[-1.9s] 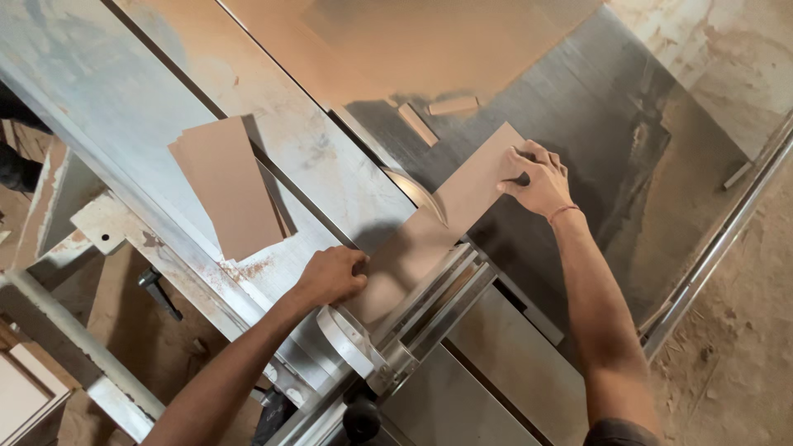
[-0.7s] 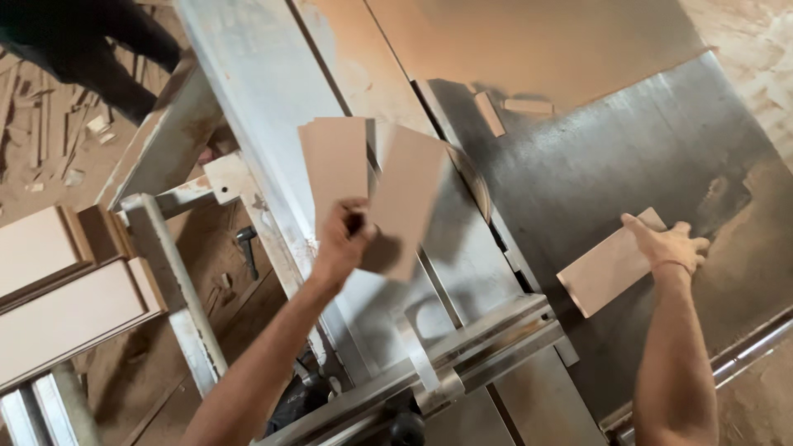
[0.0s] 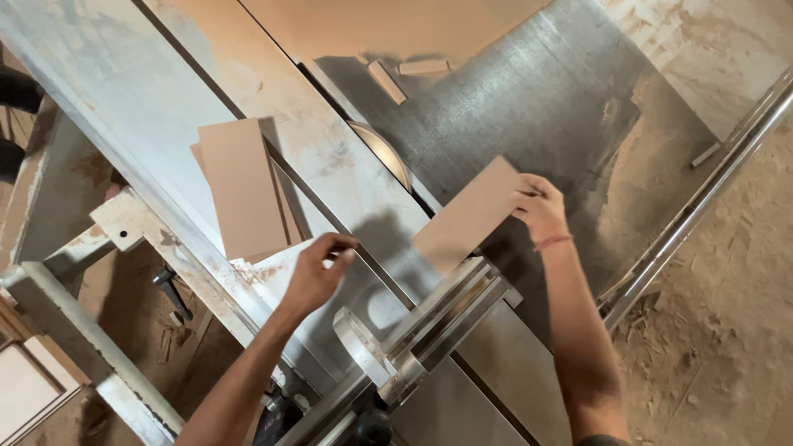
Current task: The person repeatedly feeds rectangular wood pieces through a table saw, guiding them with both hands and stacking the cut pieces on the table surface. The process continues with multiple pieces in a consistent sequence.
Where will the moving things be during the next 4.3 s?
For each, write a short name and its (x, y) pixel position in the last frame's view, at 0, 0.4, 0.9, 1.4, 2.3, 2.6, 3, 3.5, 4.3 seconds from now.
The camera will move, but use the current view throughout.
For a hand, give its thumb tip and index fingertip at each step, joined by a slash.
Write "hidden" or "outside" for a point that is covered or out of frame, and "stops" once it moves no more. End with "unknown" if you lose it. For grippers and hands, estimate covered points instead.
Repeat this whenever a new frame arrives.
short rectangular MDF piece: (471, 216) (416, 260) (423, 265) (423, 284) (387, 236) (259, 205) stops
metal flip stop: (364, 346) (364, 346) (364, 346) (364, 346) (364, 346) (364, 346) (364, 346) (391, 348) (355, 373)
sliding saw table with crosscut fence: (325, 254) (322, 247) (343, 252) (352, 290) (293, 306) (285, 325) stops
left hand: (350, 252)/(350, 241) (393, 267)/(387, 249) (382, 283)/(384, 257) (383, 284)/(371, 281) (360, 256)/(357, 227) (267, 220)/(244, 196) (133, 285)/(55, 271) (65, 398)/(18, 359) (290, 362)/(271, 304)
right hand: (518, 194)/(521, 177) (528, 234)/(528, 228) (432, 339)/(424, 323) (430, 341)/(419, 327) (430, 343)/(419, 330) (440, 337)/(431, 324) (455, 298)/(449, 272) (419, 358)/(424, 308) (377, 433)/(381, 381)

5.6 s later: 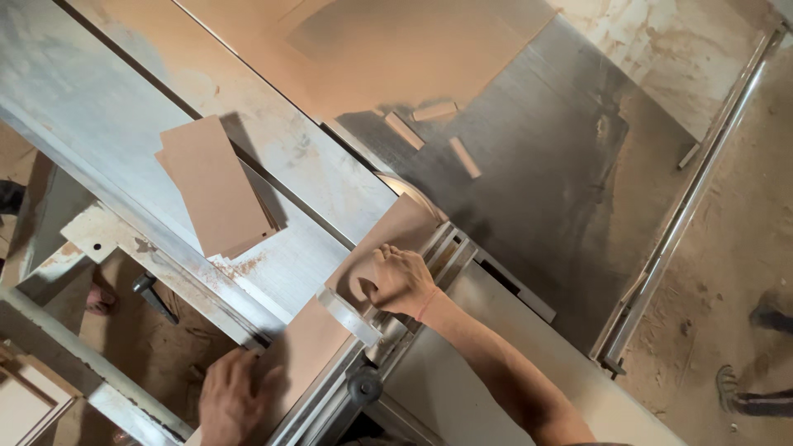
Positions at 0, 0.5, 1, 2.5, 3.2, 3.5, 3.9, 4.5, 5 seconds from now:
MDF strip: (310, 347) (215, 263) (344, 299) (519, 99) (545, 107) (538, 124) (517, 136) (522, 123) (500, 132)
small narrow MDF offcut: (465, 157) (465, 157) (465, 157) hidden hidden hidden (568, 186) (629, 161) hidden
sliding saw table with crosscut fence: (297, 245) (341, 242) stops
left hand: (279, 370)/(252, 351) (225, 354)/(196, 341) unknown
right hand: (365, 282)/(384, 265) (383, 262)/(382, 242) (430, 373)/(429, 336) (438, 212)/(444, 204) (530, 174)/(530, 168) (494, 158)/(495, 148) (567, 217)/(563, 193) (617, 157)/(620, 150) (525, 119)/(542, 105)

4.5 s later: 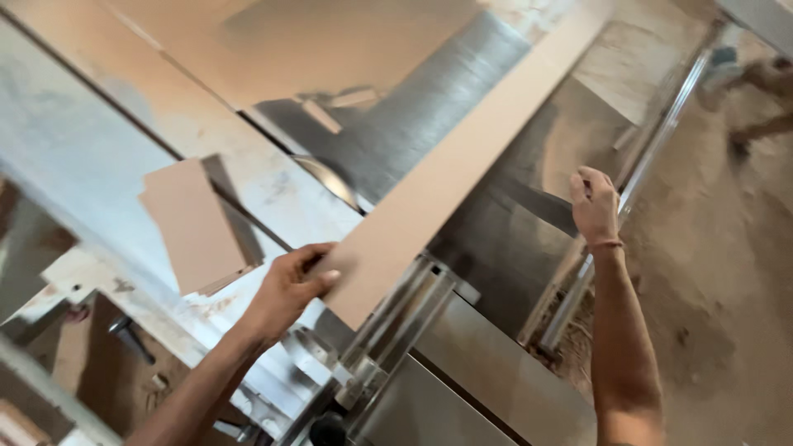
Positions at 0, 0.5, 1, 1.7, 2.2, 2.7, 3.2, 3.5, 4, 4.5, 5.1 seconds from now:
MDF strip: (465, 161) (461, 166) (447, 169) (450, 160) (505, 117) (538, 145) (534, 141) (543, 152) (481, 157) (448, 166) (450, 171)
short rectangular MDF piece: hidden hidden hidden hidden (367, 281) (356, 287) (303, 235) (175, 229) (191, 225) stops
sliding saw table with crosscut fence: (266, 266) (266, 266) (258, 270) (267, 273) (266, 272) (255, 273) (254, 327) (254, 327) (254, 327) (254, 327) (272, 272)
left hand: (332, 277)/(335, 251) (327, 307)/(326, 288) (326, 304)/(324, 282) (326, 304)/(329, 283) (327, 304)/(327, 288) (324, 301)/(324, 285) (254, 277)/(252, 253) (160, 266)/(147, 253) (303, 262)/(312, 249) (338, 292)/(342, 268) (321, 302)/(338, 273)
right hand: (578, 180)/(581, 172) (488, 144)/(504, 129) (464, 170)/(486, 140) (460, 171)/(476, 134) (473, 166)/(490, 131) (509, 208)/(532, 201) (515, 205)/(535, 193) (558, 184)/(555, 187) (491, 196)/(485, 206) (502, 148)/(511, 142) (470, 182)/(489, 145)

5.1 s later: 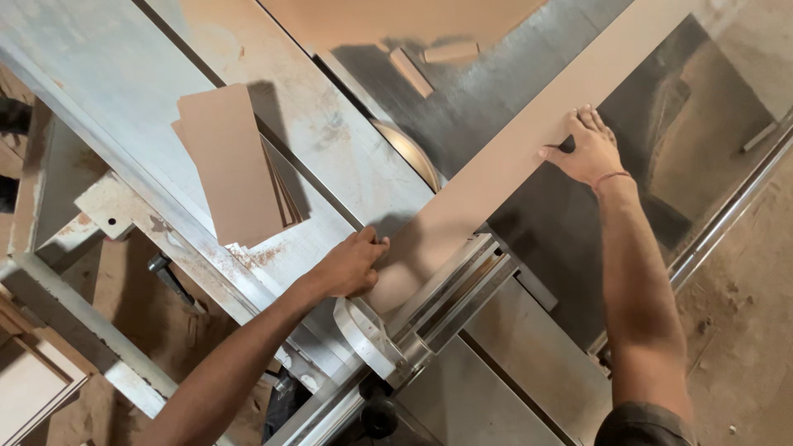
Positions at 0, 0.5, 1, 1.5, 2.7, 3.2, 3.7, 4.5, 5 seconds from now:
MDF strip: (527, 142) (574, 99) (612, 119) (607, 154) (494, 170) (498, 171) (541, 121) (593, 179) (605, 164)
short rectangular MDF piece: hidden (413, 253) (411, 255) (390, 210) (221, 164) (221, 164) (221, 164) (221, 164) hidden
short rectangular MDF piece: hidden hidden hidden hidden hidden hidden (413, 254) (399, 254) (222, 157)
sliding saw table with crosscut fence: (318, 238) (319, 239) (319, 241) (310, 248) (310, 248) (314, 235) (315, 239) (300, 237) (296, 240)
left hand: (366, 272)/(384, 241) (374, 276)/(386, 244) (379, 281)/(383, 249) (338, 241)/(335, 214) (373, 261)/(375, 247) (369, 273)/(377, 247) (381, 276)/(378, 254) (369, 265)/(370, 246) (205, 190)/(193, 171)
right hand: (542, 155)/(572, 112) (538, 149)/(568, 107) (592, 178)/(608, 138) (582, 166)/(606, 177) (549, 143)/(571, 120) (530, 168)/(548, 126) (527, 160)/(548, 120) (572, 160)/(624, 154) (628, 151)/(621, 158)

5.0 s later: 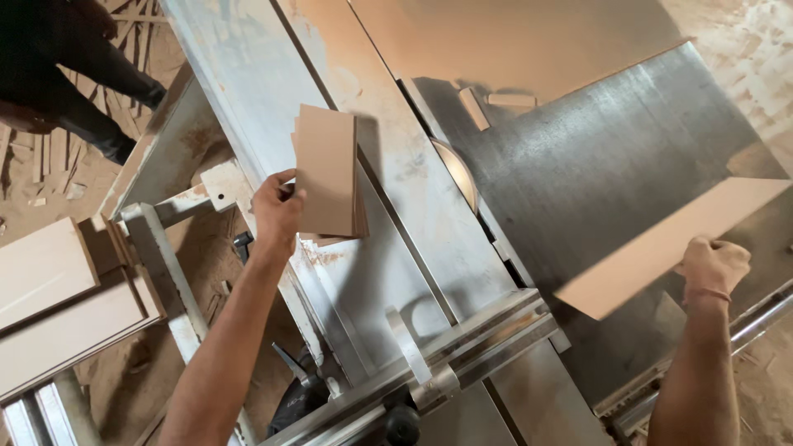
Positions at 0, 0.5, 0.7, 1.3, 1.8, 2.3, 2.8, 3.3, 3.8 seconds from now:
MDF strip: (669, 245) (541, 257) (524, 245) (514, 253) (509, 253) (557, 213) (597, 247) (611, 274) (559, 213)
short rectangular MDF piece: hidden hidden hidden hidden hidden (455, 278) (441, 271) (353, 164) (301, 165)
sliding saw table with crosscut fence: (372, 266) (372, 266) (372, 266) (384, 247) (385, 250) (387, 253) (369, 242) (385, 245) (385, 245)
left hand: (304, 195)/(297, 176) (467, 284)/(466, 250) (448, 273)/(457, 256) (425, 293)/(431, 274) (425, 296)/(424, 284) (424, 294)/(418, 287) (422, 276)/(418, 261) (330, 184)/(326, 163) (355, 228)/(358, 219)
right hand: (695, 238)/(686, 243) (610, 250)/(597, 257) (641, 215)/(647, 216) (585, 231)/(599, 203) (576, 232)/(589, 199) (579, 227)/(599, 195) (622, 246)/(642, 199) (627, 225)/(667, 234) (605, 206)/(619, 197)

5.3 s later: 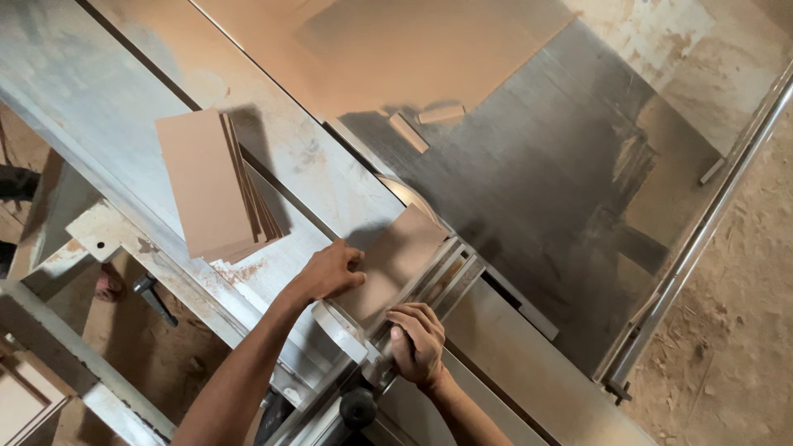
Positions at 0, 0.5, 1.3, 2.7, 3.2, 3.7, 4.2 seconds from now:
MDF strip: (392, 264) (383, 267) (227, 182) (176, 198) stops
long MDF strip: outside outside outside outside outside (285, 347) (295, 337)
metal flip stop: (342, 332) (342, 332) (342, 332) (392, 306) (344, 331) (323, 346) (335, 333)
sliding saw table with crosscut fence: (300, 244) (291, 246) (285, 274) (260, 277) (260, 277) (260, 277) (278, 255)
left hand: (360, 278)/(357, 261) (357, 277)/(353, 266) (235, 202)/(222, 185) (51, 391)/outside (253, 359)/(227, 317) (288, 342)/(292, 309) (287, 344)/(299, 306)
right hand: (394, 327)/(391, 312) (393, 330)/(387, 316) (411, 333)/(404, 320) (401, 312)/(409, 286) (372, 380)/(364, 341) (321, 401)/(318, 366) (355, 294)/(361, 287)

